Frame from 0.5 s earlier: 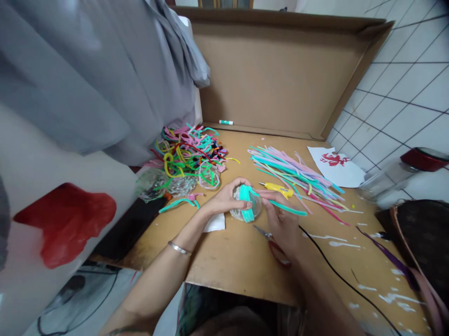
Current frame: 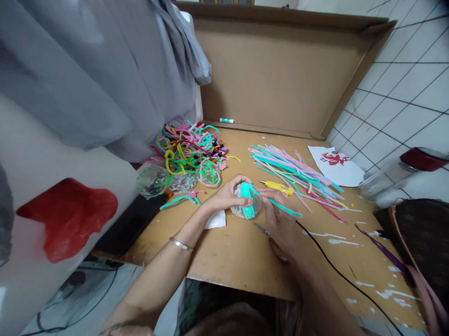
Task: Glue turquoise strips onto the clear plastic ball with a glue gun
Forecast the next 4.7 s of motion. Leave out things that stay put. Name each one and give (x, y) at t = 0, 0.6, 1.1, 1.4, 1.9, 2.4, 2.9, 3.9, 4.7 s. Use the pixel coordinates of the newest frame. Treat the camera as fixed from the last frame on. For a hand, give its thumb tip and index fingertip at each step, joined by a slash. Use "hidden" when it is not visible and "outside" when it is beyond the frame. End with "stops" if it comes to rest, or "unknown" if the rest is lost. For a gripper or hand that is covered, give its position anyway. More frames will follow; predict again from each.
turquoise pipe cleaner strip: (275, 203) (274, 204) (271, 207) (269, 209) (268, 209) (267, 209) (266, 208) stops
right hand: (266, 200)/(256, 196) (265, 200)/(256, 198) (264, 202)/(254, 201) (260, 204)/(253, 205) (260, 204)/(252, 205) (259, 204)/(252, 205) (259, 204)/(252, 205) (261, 203)/(254, 202) (262, 201)/(254, 200)

